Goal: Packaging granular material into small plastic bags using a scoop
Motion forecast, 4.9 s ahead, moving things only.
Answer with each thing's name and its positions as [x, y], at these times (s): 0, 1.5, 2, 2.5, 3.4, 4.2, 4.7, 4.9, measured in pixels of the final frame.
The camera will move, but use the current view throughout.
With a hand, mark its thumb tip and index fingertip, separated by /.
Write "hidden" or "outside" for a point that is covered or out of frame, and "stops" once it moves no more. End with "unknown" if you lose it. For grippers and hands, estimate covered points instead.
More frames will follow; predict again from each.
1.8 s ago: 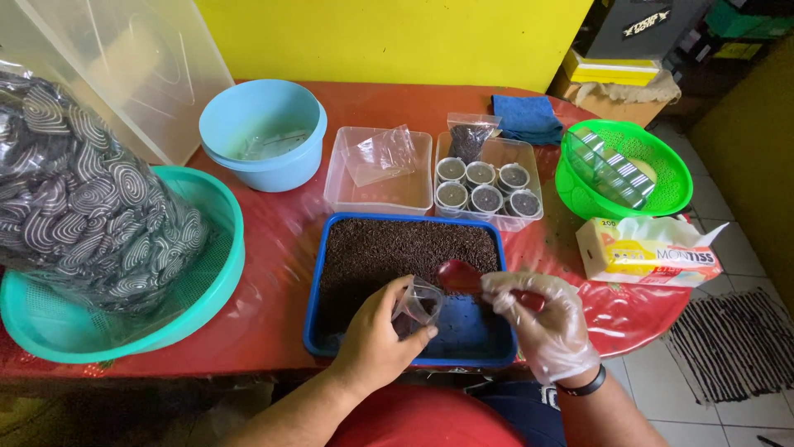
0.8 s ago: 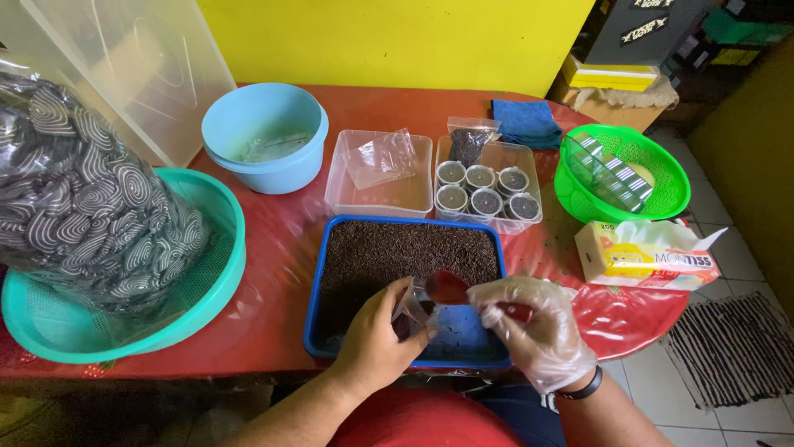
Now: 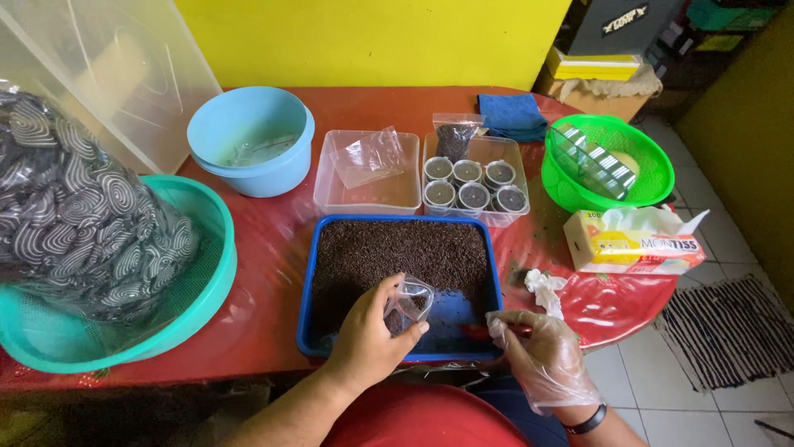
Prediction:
red plastic spoon: [480, 332] [455, 273] [452, 289] [497, 329] [483, 321] [444, 299] [456, 324] [442, 293]
right hand: [496, 325]/[492, 320] [467, 277]/[463, 274] [466, 292]/[461, 286] [482, 332]/[483, 336] [481, 313]/[480, 315] [454, 288]/[451, 287] [454, 303]/[454, 313] [444, 281]/[441, 286]

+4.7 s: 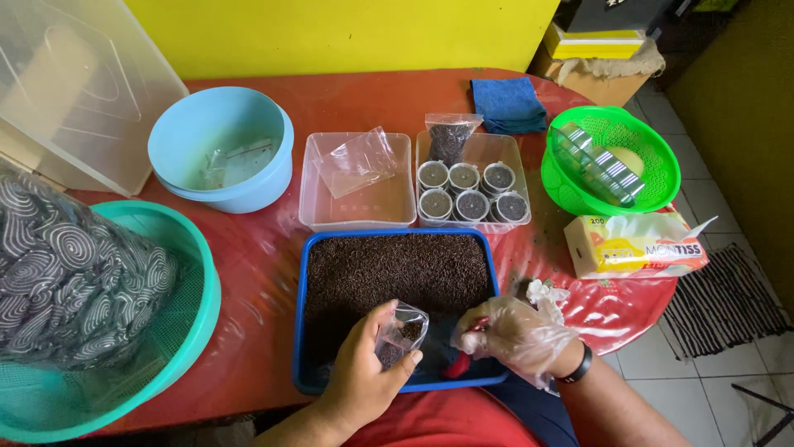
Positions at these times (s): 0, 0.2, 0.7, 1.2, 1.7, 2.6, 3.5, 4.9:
red plastic spoon: [460, 363] [444, 330] [438, 363] [443, 336] [446, 335] [459, 315] [462, 301] [455, 307]
right hand: [458, 342]/[457, 347] [446, 319]/[442, 320] [437, 343]/[440, 353] [452, 319]/[447, 319] [456, 321]/[450, 321] [477, 320]/[471, 315] [493, 313]/[492, 312] [477, 315]/[474, 308]

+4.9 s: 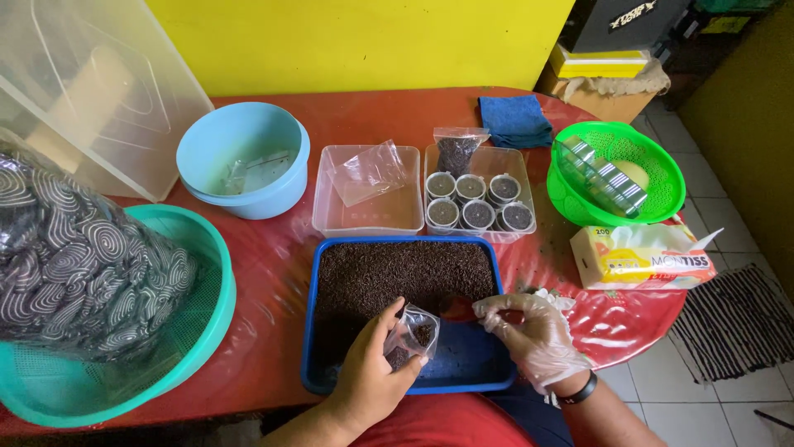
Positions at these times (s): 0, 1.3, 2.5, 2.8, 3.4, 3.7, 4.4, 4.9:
red plastic spoon: [462, 310] [454, 312] [452, 331] [452, 311] [448, 314] [459, 317] [453, 308] [445, 306]
right hand: [483, 319]/[480, 313] [469, 317]/[462, 308] [465, 328]/[458, 323] [466, 317]/[460, 308] [490, 346]/[474, 337] [483, 318]/[477, 313] [475, 310]/[466, 303] [485, 340]/[470, 333]

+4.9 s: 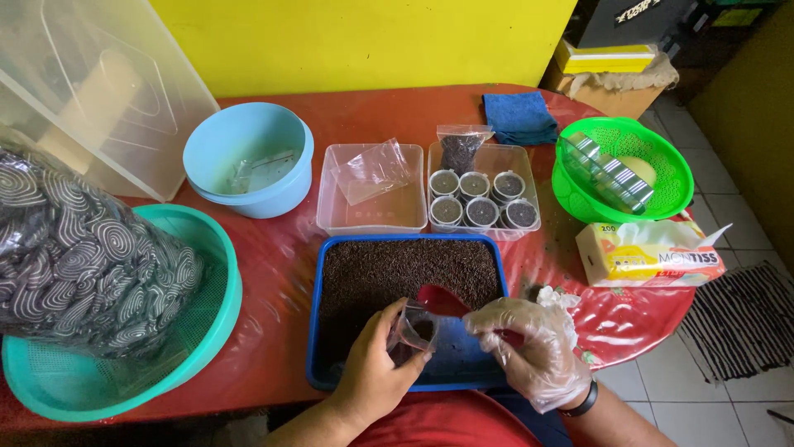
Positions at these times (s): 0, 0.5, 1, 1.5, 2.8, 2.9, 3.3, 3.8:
red plastic spoon: [447, 302] [485, 333] [489, 314] [467, 304] [476, 300] [458, 308] [478, 326] [477, 309]
left hand: [427, 353]/[409, 302] [427, 356]/[407, 302] [426, 353]/[410, 306] [429, 353]/[411, 305] [428, 353]/[413, 305] [430, 354]/[416, 309] [429, 355]/[415, 317] [429, 353]/[416, 317]
right hand: [486, 336]/[472, 329] [515, 325]/[504, 325] [517, 311]/[508, 311] [503, 333]/[496, 336] [517, 320]/[516, 327] [501, 344]/[485, 335] [510, 326]/[501, 317] [501, 312]/[492, 303]

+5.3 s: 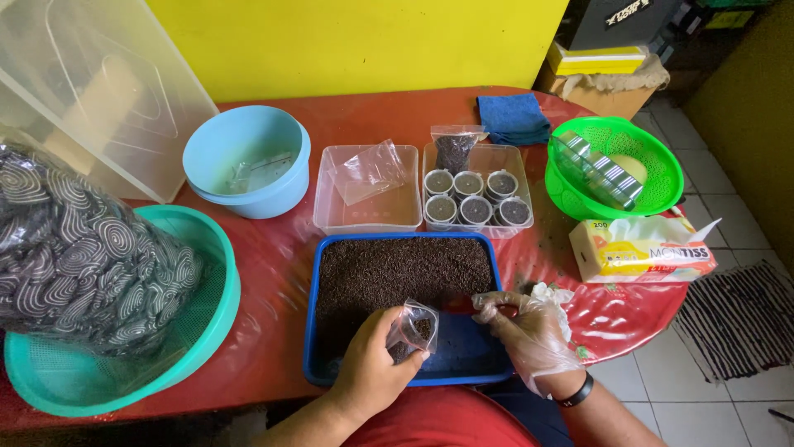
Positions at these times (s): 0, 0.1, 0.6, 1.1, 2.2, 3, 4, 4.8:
red plastic spoon: [463, 304] [463, 302] [450, 301] [455, 320] [485, 300] [484, 314] [493, 316] [441, 300]
left hand: [423, 353]/[409, 313] [423, 352]/[409, 313] [426, 349]/[412, 316] [423, 351]/[410, 314] [424, 351]/[411, 313] [416, 340]/[408, 313] [391, 322]/[398, 323] [393, 315]/[394, 320]
right hand: [482, 308]/[476, 304] [482, 313]/[479, 304] [489, 341]/[472, 330] [478, 318]/[465, 313] [521, 314]/[517, 317] [507, 321]/[502, 327] [520, 322]/[515, 328] [480, 317]/[471, 318]

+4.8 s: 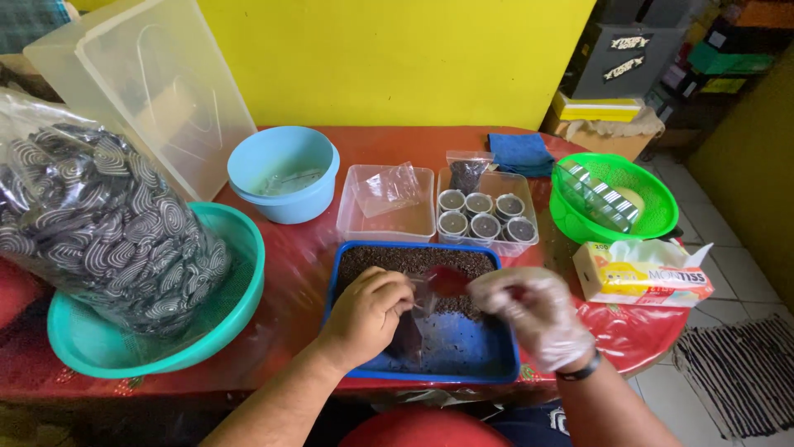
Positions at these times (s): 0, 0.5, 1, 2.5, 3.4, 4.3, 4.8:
small clear plastic bag of granules: [409, 319] [358, 287] [333, 311] [297, 324] [294, 325] [319, 317] [314, 321]
red plastic spoon: [452, 282] [433, 343] [439, 348] [355, 346] [429, 302] [421, 315] [409, 327]
left hand: [407, 298]/[408, 302] [349, 254]/[348, 258] [314, 300]/[312, 301] [275, 322]/[276, 323] [274, 322]/[275, 322] [306, 313]/[303, 313] [298, 318]/[298, 319]
right hand: [486, 297]/[479, 300] [457, 318]/[457, 332] [462, 314]/[459, 326] [376, 330]/[363, 333] [446, 277]/[438, 280] [446, 303]/[437, 302] [429, 308]/[419, 309]

